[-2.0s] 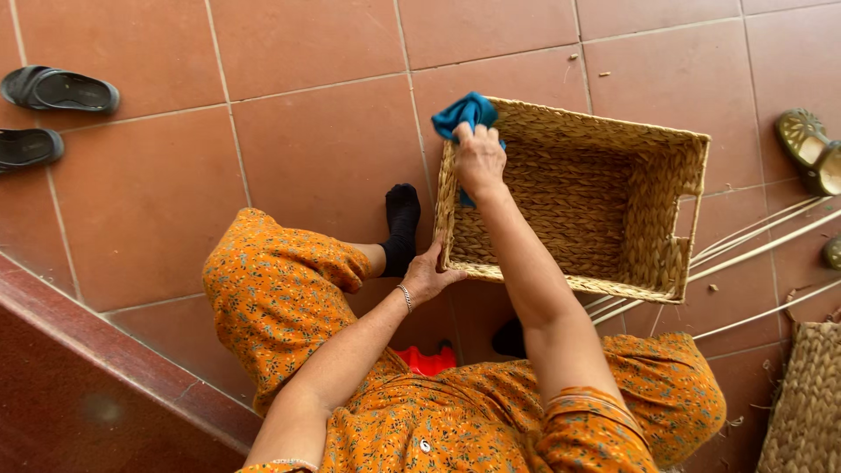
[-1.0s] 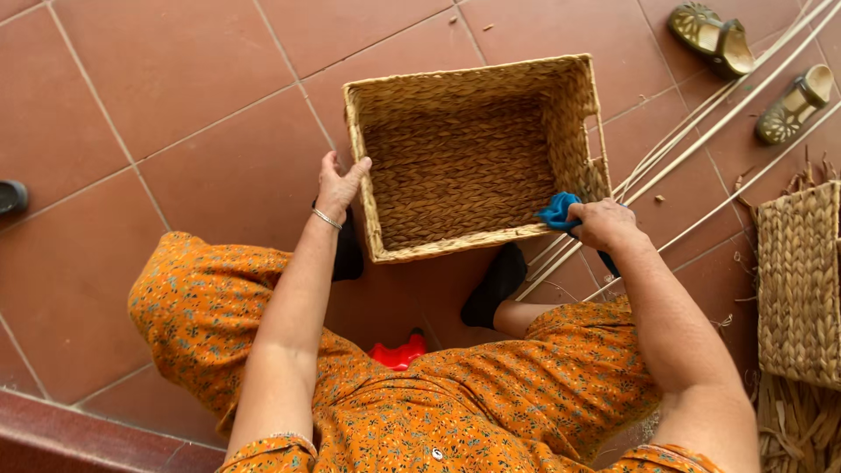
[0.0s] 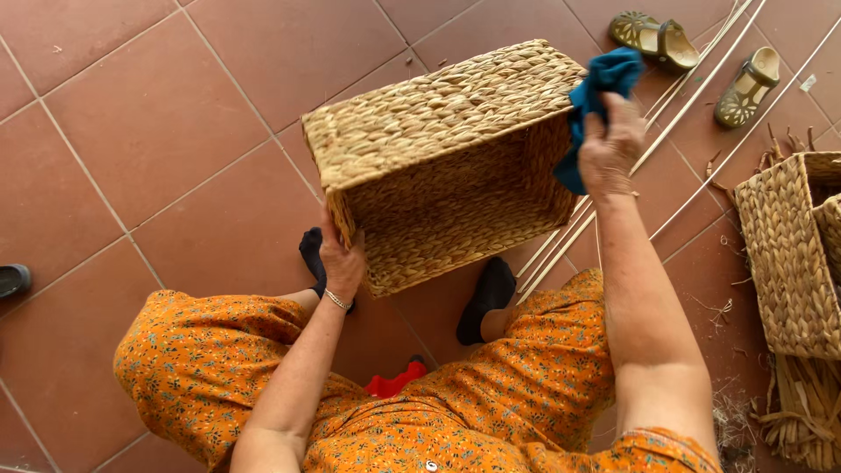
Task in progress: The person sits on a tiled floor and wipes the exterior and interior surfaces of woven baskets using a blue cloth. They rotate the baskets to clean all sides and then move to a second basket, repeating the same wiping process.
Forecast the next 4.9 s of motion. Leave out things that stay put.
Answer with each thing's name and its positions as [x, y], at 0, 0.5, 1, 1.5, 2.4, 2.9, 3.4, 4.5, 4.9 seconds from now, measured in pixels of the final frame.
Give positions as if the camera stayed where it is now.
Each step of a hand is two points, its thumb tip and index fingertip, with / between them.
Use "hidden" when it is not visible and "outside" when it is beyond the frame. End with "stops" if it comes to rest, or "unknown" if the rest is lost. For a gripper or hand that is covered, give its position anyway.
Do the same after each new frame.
blue cloth: [599, 95] [410, 147] [554, 108] [497, 129] [689, 258] [812, 343] [821, 341] [828, 283] outside
large woven basket: [449, 164] [455, 163] [459, 179] [459, 170] [470, 101] [471, 98] [454, 94] [502, 92] [442, 89]
small woven basket: [829, 230] [829, 230] [829, 230] [829, 230] [829, 230] outside outside outside outside
left hand: [357, 229]/[330, 200] [364, 247]/[341, 219] [388, 255]/[328, 207] [356, 216]/[316, 175] [446, 200]/[446, 151] [422, 157]/[426, 149] [404, 176]/[419, 144] [453, 195]/[470, 155] [636, 238]/[669, 173]
right hand: [591, 113]/[601, 94] [453, 173]/[437, 170] [553, 142]/[548, 135] [522, 154]/[503, 147] [699, 245]/[702, 240] [833, 328]/outside outside outside outside

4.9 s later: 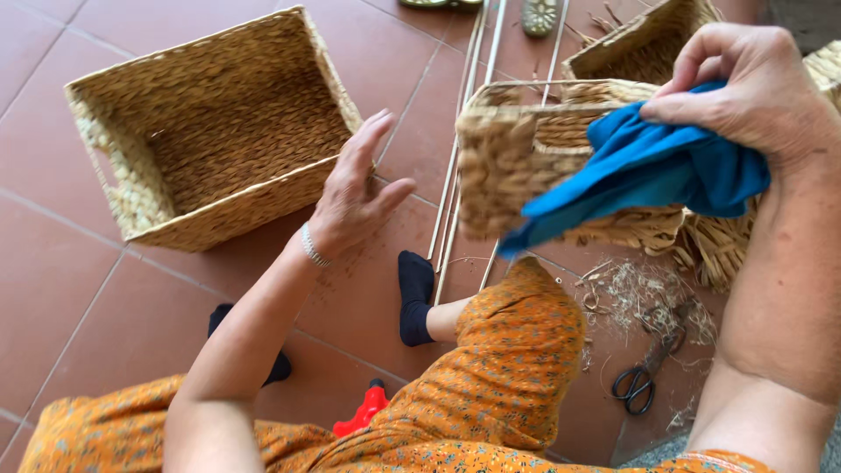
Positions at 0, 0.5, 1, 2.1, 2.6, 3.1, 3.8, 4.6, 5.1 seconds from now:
blue cloth: [657, 164] [446, 215] [285, 242] [264, 291] [296, 177] [287, 213] [277, 258] [280, 233] [277, 326]
small woven basket: [565, 164] [279, 352] [235, 291] [289, 249] [258, 280] [241, 274] [249, 261] [265, 276] [282, 254]
left hand: [407, 186]/[386, 121] [267, 263]/[277, 278] [228, 264]/[242, 273] [257, 235]/[270, 253] [248, 241]/[266, 256] [245, 240]/[268, 263] [251, 252]/[266, 279] [238, 252]/[263, 278] [257, 247]/[274, 271]
right hand: [644, 110]/[672, 97] [439, 162]/[425, 130] [309, 261]/[284, 204] [283, 331]/[275, 310] [323, 188]/[322, 173] [306, 260]/[286, 202] [309, 250]/[280, 246] [294, 219]/[283, 212] [310, 325]/[284, 318]

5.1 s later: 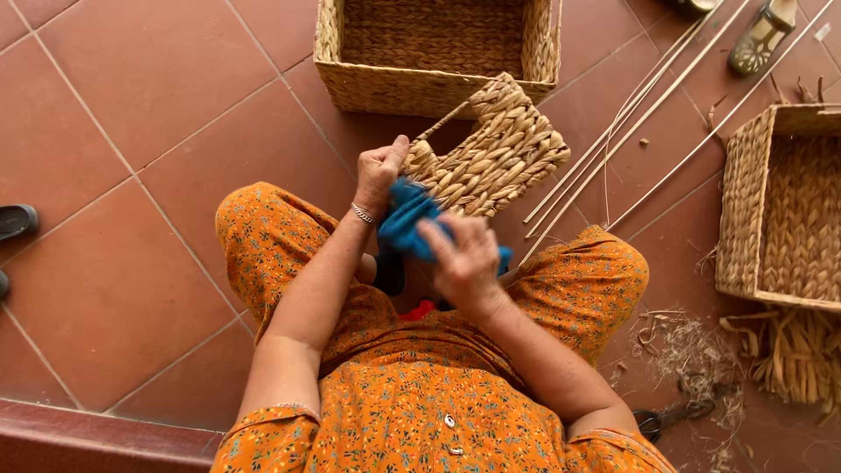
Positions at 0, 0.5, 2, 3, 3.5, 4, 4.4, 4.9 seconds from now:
blue cloth: [413, 221] [527, 127] [421, 172] [528, 165] [460, 193] [570, 138] [524, 168] [521, 157]
small woven basket: [481, 155] [465, 164] [490, 177] [486, 184] [501, 181] [470, 188] [442, 198] [444, 208]
left hand: [405, 136]/[407, 166] [404, 137]/[417, 159] [383, 147]/[413, 174] [444, 144]/[443, 165] [448, 140]/[450, 148] [430, 154]/[412, 181] [392, 163]/[388, 167] [424, 147]/[423, 166]
right hand: [441, 235]/[425, 217] [538, 148]/[545, 119] [413, 207]/[399, 179] [524, 186]/[527, 164] [462, 240]/[459, 217] [605, 141]/[607, 134] [528, 177]/[525, 172] [530, 178]/[550, 140]

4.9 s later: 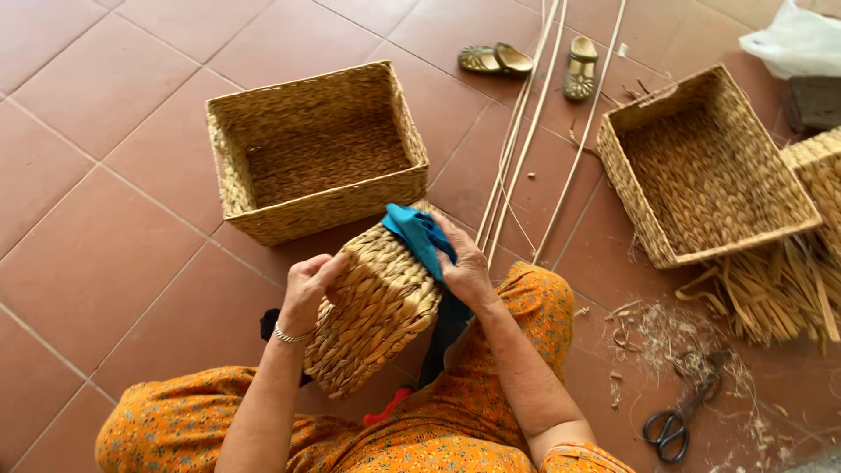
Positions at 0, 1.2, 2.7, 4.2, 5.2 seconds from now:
blue cloth: [422, 239] [336, 262] [367, 238] [325, 309] [338, 250]
small woven basket: [374, 302] [382, 268] [388, 265] [390, 258] [383, 268]
left hand: [340, 260]/[347, 274] [300, 269]/[307, 285] [295, 266]/[309, 285] stops
right hand: [437, 253]/[437, 220] [367, 270]/[352, 267] [392, 250]/[385, 240] [334, 353]/[319, 327] [367, 262]/[330, 239]

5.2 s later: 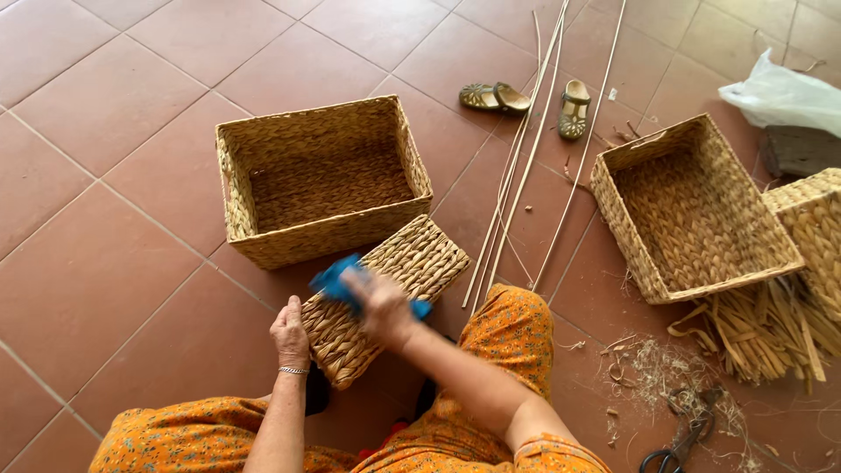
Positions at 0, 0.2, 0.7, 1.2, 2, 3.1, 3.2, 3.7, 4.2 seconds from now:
blue cloth: [344, 282] [320, 332] [425, 234] [371, 277] [323, 342] [468, 253] [490, 253] [413, 293] [477, 257]
small woven basket: [384, 297] [393, 282] [375, 302] [387, 293] [394, 274] [395, 288] [393, 290] [391, 297] [387, 297]
left hand: [294, 298]/[305, 312] [296, 297]/[309, 309] [297, 293]/[308, 313] [304, 293]/[312, 306] [301, 285]/[313, 299] [311, 282]/[316, 294] [313, 286]/[315, 290] [390, 364]/[356, 308] [389, 355]/[348, 305]
right hand: [372, 295]/[338, 272] [335, 367]/[312, 338] [429, 247]/[432, 219] [383, 285]/[377, 262] [354, 347]/[331, 336] [469, 270]/[482, 246] [483, 266]/[504, 249] [420, 319]/[414, 289] [477, 268]/[492, 245]

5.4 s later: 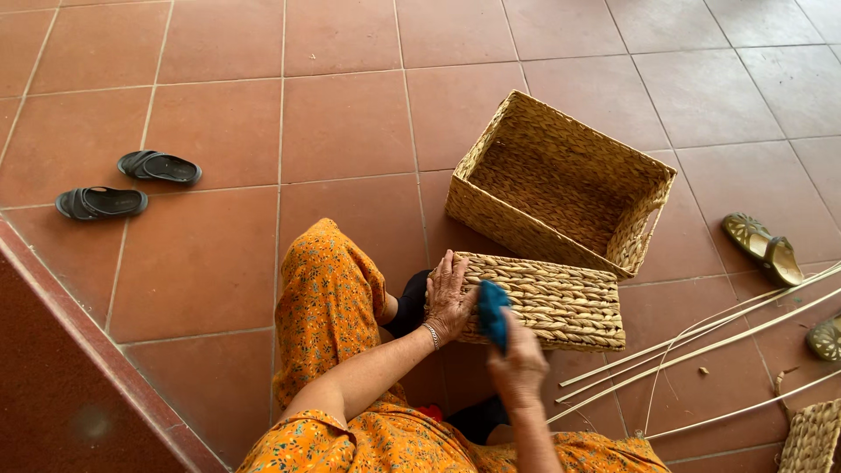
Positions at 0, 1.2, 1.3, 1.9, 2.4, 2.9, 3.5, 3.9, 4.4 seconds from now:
blue cloth: [493, 311] [678, 318] [635, 315] [622, 312] [487, 293] [598, 302] [577, 291] [507, 304] [584, 283]
small woven basket: [532, 302] [567, 310] [568, 310] [531, 299] [525, 313] [520, 298] [533, 313] [540, 315] [523, 304]
left hand: [476, 287]/[461, 255] [491, 290]/[469, 265] [489, 287]/[471, 267] [523, 249]/[516, 253] [490, 246]/[490, 260] [490, 233]/[485, 255] [501, 265]/[500, 285] [502, 267]/[497, 284] [491, 259]/[488, 278]
right hand: [497, 335]/[508, 308] [661, 334]/[690, 324] [622, 327]/[650, 308] [617, 331]/[639, 308] [472, 321]/[483, 292] [595, 317]/[616, 301] [569, 306]/[592, 289] [493, 329]/[507, 310] [588, 294]/[609, 286]

